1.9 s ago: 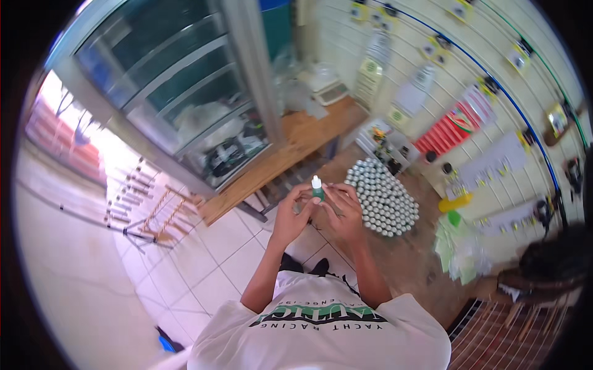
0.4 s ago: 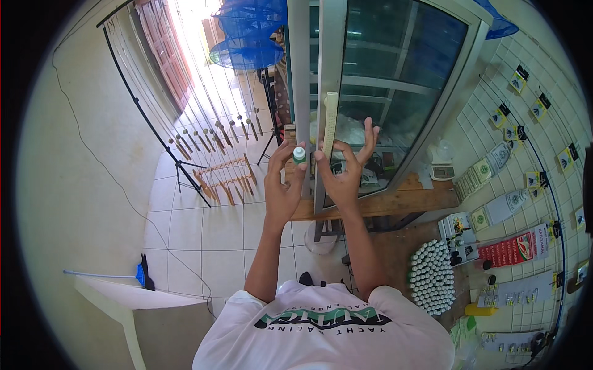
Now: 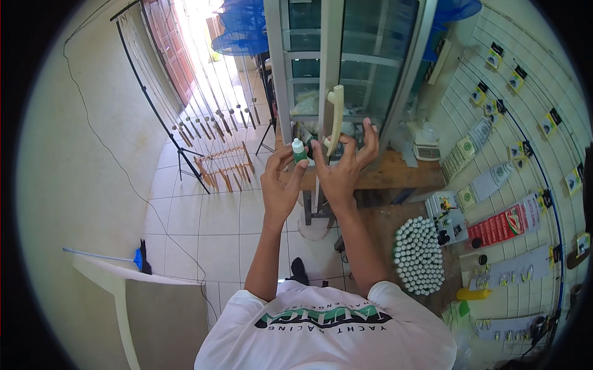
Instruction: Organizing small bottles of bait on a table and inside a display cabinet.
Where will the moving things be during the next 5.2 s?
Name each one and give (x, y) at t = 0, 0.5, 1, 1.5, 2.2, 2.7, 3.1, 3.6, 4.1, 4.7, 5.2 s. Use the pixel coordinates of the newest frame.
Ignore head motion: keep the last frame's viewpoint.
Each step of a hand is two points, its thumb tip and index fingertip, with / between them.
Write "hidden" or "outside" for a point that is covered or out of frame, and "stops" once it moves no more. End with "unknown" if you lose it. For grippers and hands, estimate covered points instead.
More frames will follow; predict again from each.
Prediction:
small green bottle with white cap: (299, 152) (351, 211) (366, 214) (359, 207) (345, 69) (370, 45) (371, 41) (380, 37) (382, 33) stops
glass cabinet door with aluminium frame: (368, 97) (446, 131) (451, 124) (470, 86) stops
left hand: (306, 163)/(295, 149) (356, 223)/(343, 206) (371, 226)/(358, 209) (360, 216)/(352, 200) (341, 80)/(336, 72) (332, 42)/(324, 29) (332, 46)/(323, 43) (332, 51)/(322, 39) (332, 55)/(325, 36) (330, 56)/(323, 46) (334, 72)/(328, 58)
right hand: (316, 144)/(337, 139) (398, 210)/(410, 190) (398, 212)/(406, 188) (369, 217)/(371, 200) (347, 81)/(351, 68) (370, 49)/(376, 46) (351, 52)/(363, 47) (343, 34)/(367, 44) (346, 31)/(369, 34) (350, 33)/(370, 38) (349, 75)/(354, 62)

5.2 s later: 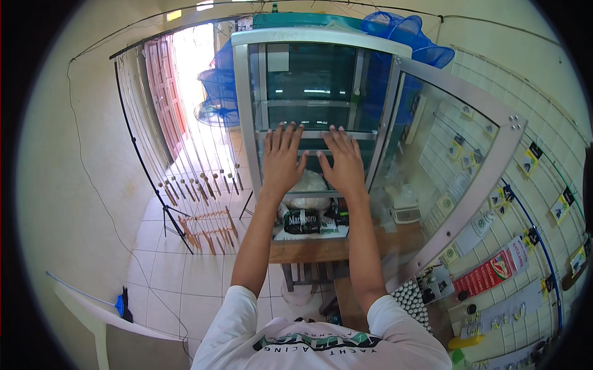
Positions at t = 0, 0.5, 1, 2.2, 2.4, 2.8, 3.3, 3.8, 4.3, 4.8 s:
glass cabinet door with aluminium frame: (437, 162) (437, 162) (412, 201) (334, 142) (337, 139) (296, 145) stops
left hand: (306, 150)/(300, 134) (311, 268)/(313, 262) (328, 306)/(330, 298) (268, 223)/(264, 200) (267, 215)/(268, 195) (261, 261)/(263, 253) (280, 313)/(279, 314) (290, 319)/(289, 319) (381, 340)/(380, 338) (388, 346)/(398, 345)
right hand: (321, 152)/(326, 138) (341, 268)/(340, 263) (370, 289)/(388, 282) (286, 216)/(279, 204) (286, 214)/(276, 199) (292, 257)/(289, 250) (309, 340)/(307, 339) (295, 353)/(295, 355) (386, 358)/(398, 358) (395, 353)/(401, 350)

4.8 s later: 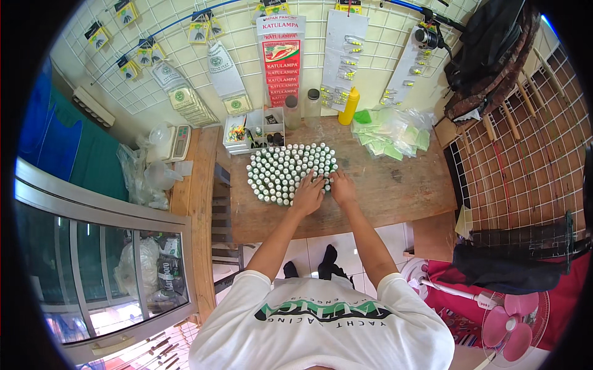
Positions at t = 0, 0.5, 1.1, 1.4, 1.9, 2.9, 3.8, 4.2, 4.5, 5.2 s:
small green bottle with white cap: (327, 187) (336, 179) (267, 171) (191, 222) (157, 333) (160, 353) (232, 314) (225, 312) (198, 317) (74, 283)
glass cabinet door with aluminium frame: (102, 273) (102, 273) (102, 273) (102, 273) (102, 273) (98, 250) (108, 193) (87, 190) stops
left hand: (321, 193)/(324, 181) (334, 187)/(335, 172) (272, 179)/(261, 173) (203, 226)/(192, 226) (163, 330)/(154, 333) (164, 349)/(156, 348) (241, 310)/(228, 316) (236, 308)/(222, 313) (212, 312)/(196, 316) (94, 311)/(79, 307)
right hand: (333, 184)/(331, 178) (345, 182)/(343, 173) (278, 181)/(271, 166) (208, 231)/(191, 217) (169, 327)/(152, 327) (152, 346)/(144, 333) (225, 275)/(194, 274) (226, 289)/(198, 285) (212, 312)/(195, 308) (85, 291)/(75, 279)

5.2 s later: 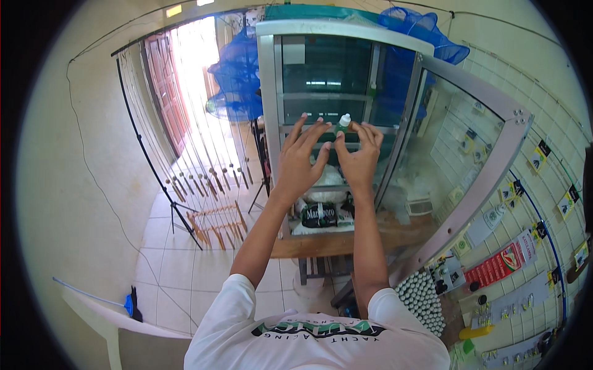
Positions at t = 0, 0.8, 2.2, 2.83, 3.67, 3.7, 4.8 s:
small green bottle with white cap: (343, 125) (362, 107) (371, 93) stops
glass cabinet door with aluminium frame: (449, 162) (449, 162) (449, 162) (449, 162) (432, 214) (430, 215) (357, 165)
left hand: (325, 144)/(327, 127) (322, 122)/(322, 116) (322, 123)/(324, 116) (327, 155)/(323, 139) (345, 302)/(346, 292) (345, 302)/(346, 293) (309, 250)/(304, 224)
right hand: (338, 137)/(346, 127) (344, 122)/(353, 115) (343, 97)/(366, 97) (341, 159)/(355, 136) (377, 293)/(384, 281) (381, 291)/(391, 278) (326, 242)/(325, 222)

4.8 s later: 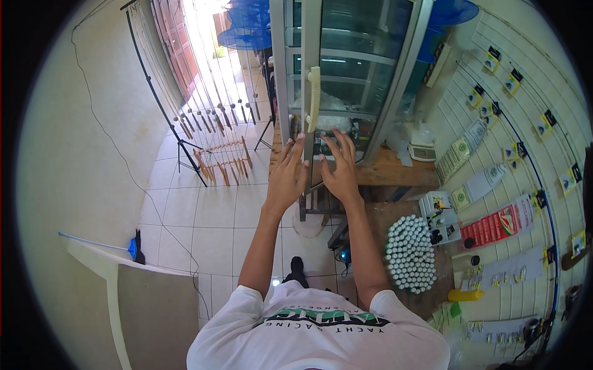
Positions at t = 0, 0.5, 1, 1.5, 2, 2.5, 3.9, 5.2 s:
small green bottle with white cap: hidden hidden hidden hidden hidden hidden (405, 271) (283, 124)
glass cabinet door with aluminium frame: (357, 83) (348, 63) (347, 68) stops
left hand: (306, 163)/(303, 136) (289, 133)/(288, 108) (281, 143)/(283, 126) (287, 245)/(284, 249) (310, 248)/(303, 250) (325, 260)/(322, 259) (396, 270)/(406, 266) (285, 131)/(281, 119)
right hand: (323, 157)/(323, 137) (310, 128)/(307, 108) (312, 141)/(312, 123) (314, 259)/(315, 262) (314, 277)/(313, 277) (336, 286)/(338, 287) (405, 273)/(413, 273) (291, 127)/(292, 115)

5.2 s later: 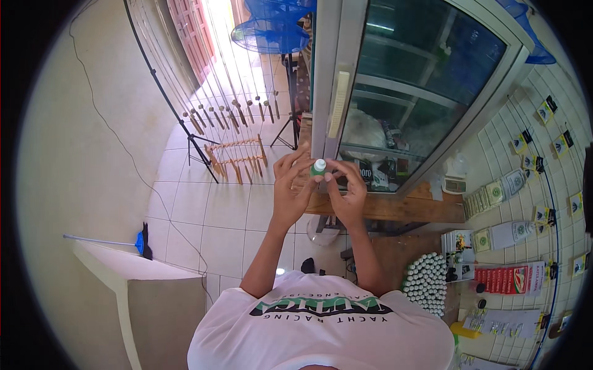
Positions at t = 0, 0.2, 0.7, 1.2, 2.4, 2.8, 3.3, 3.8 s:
small green bottle with white cap: (319, 168) (318, 150) (319, 140) (331, 199) (368, 277) (371, 252) (388, 180) (421, 77)
glass cabinet door with aluminium frame: (412, 97) (412, 97) (412, 96) (434, 147) (492, 199) (510, 192) stops
left hand: (321, 178)/(316, 161) (321, 159)/(318, 145) (324, 151)/(319, 136) (335, 212)/(326, 194) (369, 291)/(362, 268) (373, 265)/(367, 245) (381, 195)/(377, 179) (391, 99)/(387, 71)
right hand: (329, 174)/(331, 159) (341, 148)/(346, 129) (332, 132)/(339, 123) (362, 198)/(388, 199) (407, 274)/(422, 257) (385, 271)/(390, 256) (387, 200)/(393, 183) (415, 91)/(423, 86)

